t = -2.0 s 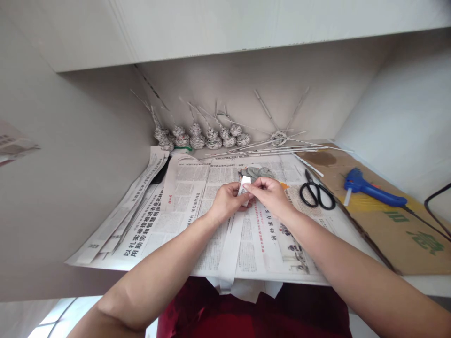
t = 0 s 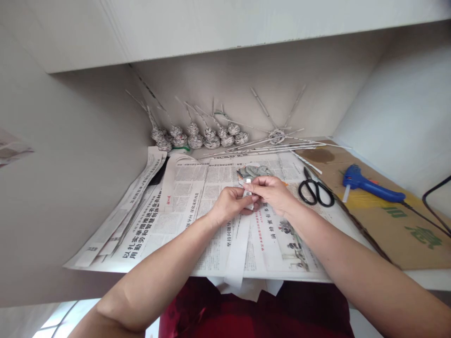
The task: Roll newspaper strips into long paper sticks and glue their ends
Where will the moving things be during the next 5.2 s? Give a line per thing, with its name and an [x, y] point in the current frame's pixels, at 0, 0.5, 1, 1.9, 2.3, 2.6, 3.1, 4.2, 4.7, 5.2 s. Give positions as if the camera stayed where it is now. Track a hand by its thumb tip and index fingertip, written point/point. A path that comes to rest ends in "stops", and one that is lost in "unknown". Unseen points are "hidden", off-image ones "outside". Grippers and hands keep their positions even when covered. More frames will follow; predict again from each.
left hand: [260, 198]/[260, 200] [263, 202]/[262, 202] [251, 185]/[254, 189] [249, 187]/[251, 184] [250, 189]/[250, 182] [253, 192]/[250, 180] [253, 193]/[251, 181] [250, 188]/[244, 174] [250, 187]/[249, 186] [248, 184]/[249, 185]
right hand: [244, 186]/[249, 190] [246, 185]/[249, 189] [249, 178]/[249, 184] [247, 183]/[248, 187] [247, 182]/[246, 187] [248, 182]/[250, 185] [257, 172]/[259, 176] [248, 184]/[244, 185] [261, 176]/[259, 177] [254, 178]/[249, 173]

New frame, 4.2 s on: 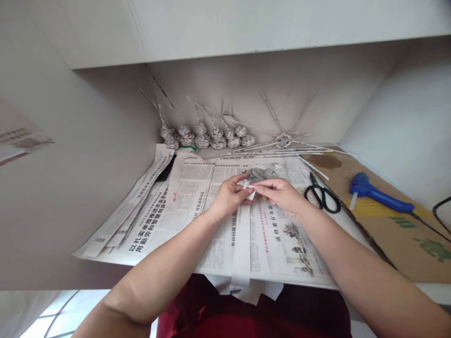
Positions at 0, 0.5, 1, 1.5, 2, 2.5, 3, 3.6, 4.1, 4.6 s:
left hand: [257, 190]/[251, 176] [258, 189]/[256, 187] [255, 185]/[255, 187] [257, 187]/[256, 189] [257, 188]/[258, 190] [259, 190]/[259, 191] [258, 189]/[259, 191] [259, 190]/[260, 197] stops
right hand: [256, 185]/[251, 187] [267, 179]/[265, 179] [261, 180]/[255, 175] [255, 187]/[248, 183] [257, 184]/[252, 184] [255, 183]/[254, 186] [259, 180]/[256, 184] [257, 185]/[252, 186] [254, 184]/[255, 187] [254, 183]/[261, 190]

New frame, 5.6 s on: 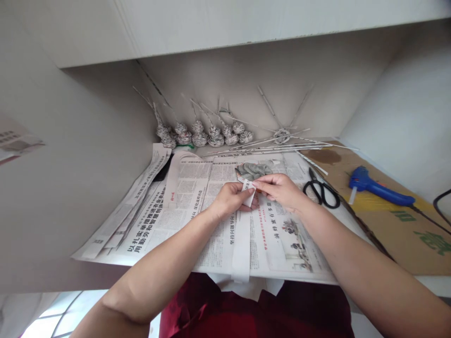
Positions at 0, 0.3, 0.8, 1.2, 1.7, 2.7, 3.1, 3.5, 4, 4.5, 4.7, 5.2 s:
right hand: [253, 183]/[250, 184] [252, 182]/[252, 184] [253, 178]/[258, 185] [253, 184]/[250, 185] [252, 180]/[257, 186] [261, 173]/[265, 178] [253, 181]/[248, 179] [253, 180]/[248, 181] stops

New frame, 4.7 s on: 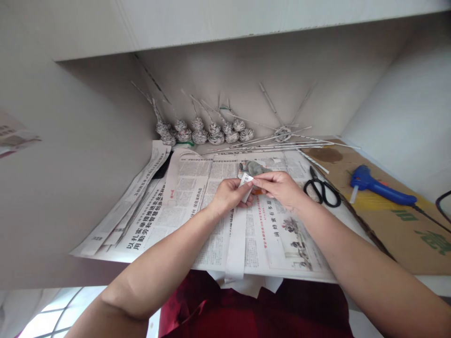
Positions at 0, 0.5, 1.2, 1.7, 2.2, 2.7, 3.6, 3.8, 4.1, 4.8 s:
left hand: [256, 182]/[253, 192] [255, 183]/[253, 193] [256, 189]/[254, 194] [257, 191]/[256, 196] [259, 189]/[258, 196] [258, 190]/[259, 196] [259, 189]/[258, 197] [259, 190]/[258, 197] [261, 196]/[260, 198] [260, 188]/[260, 192]
right hand: [253, 181]/[249, 180] [253, 179]/[250, 181] [252, 179]/[253, 182] [251, 181]/[253, 184] [253, 176]/[259, 184] [253, 181]/[251, 182] [252, 180]/[255, 184] [251, 180]/[257, 185] [250, 180]/[259, 186] [250, 182]/[248, 182]

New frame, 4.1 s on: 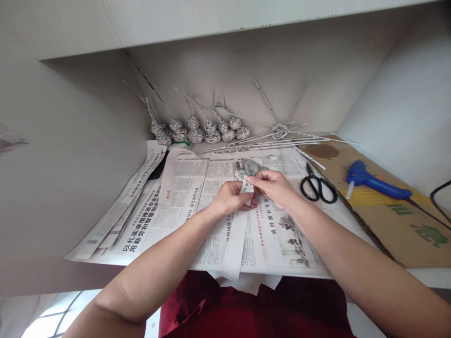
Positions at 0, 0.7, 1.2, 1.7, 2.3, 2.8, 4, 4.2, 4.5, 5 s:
left hand: [257, 194]/[257, 196] [256, 186]/[256, 191] [258, 189]/[258, 194] [258, 189]/[258, 195] [259, 189]/[260, 196] [259, 191]/[262, 198] [262, 194]/[266, 200] [263, 195]/[266, 200] [263, 195]/[267, 200] [264, 198]/[266, 204]
right hand: [246, 178]/[255, 184] [246, 181]/[244, 180] [244, 181]/[249, 184] [246, 180]/[247, 183] [246, 181]/[246, 182] [246, 180]/[249, 183] [248, 178]/[249, 182] [248, 178]/[251, 181] [248, 181]/[250, 183] [251, 174]/[250, 179]

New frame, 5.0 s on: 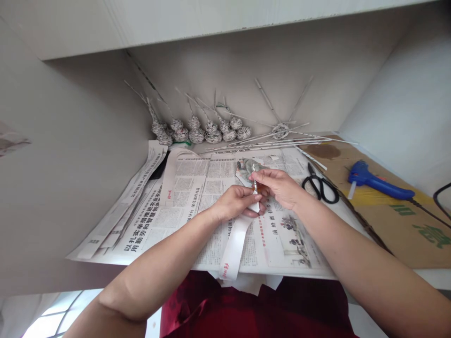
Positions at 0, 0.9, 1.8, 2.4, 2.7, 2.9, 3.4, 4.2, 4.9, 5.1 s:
long newspaper strip: [240, 228] [241, 227] [242, 224] [244, 223] [246, 220] [247, 220] [250, 216] [254, 215] stops
left hand: [265, 197]/[267, 204] [265, 197]/[267, 204] [267, 198]/[266, 205] [267, 199]/[266, 204] [268, 200]/[267, 205] [267, 199]/[266, 205] [268, 200]/[267, 205] [268, 202]/[268, 206] [268, 203]/[267, 205] [269, 206]/[268, 207]

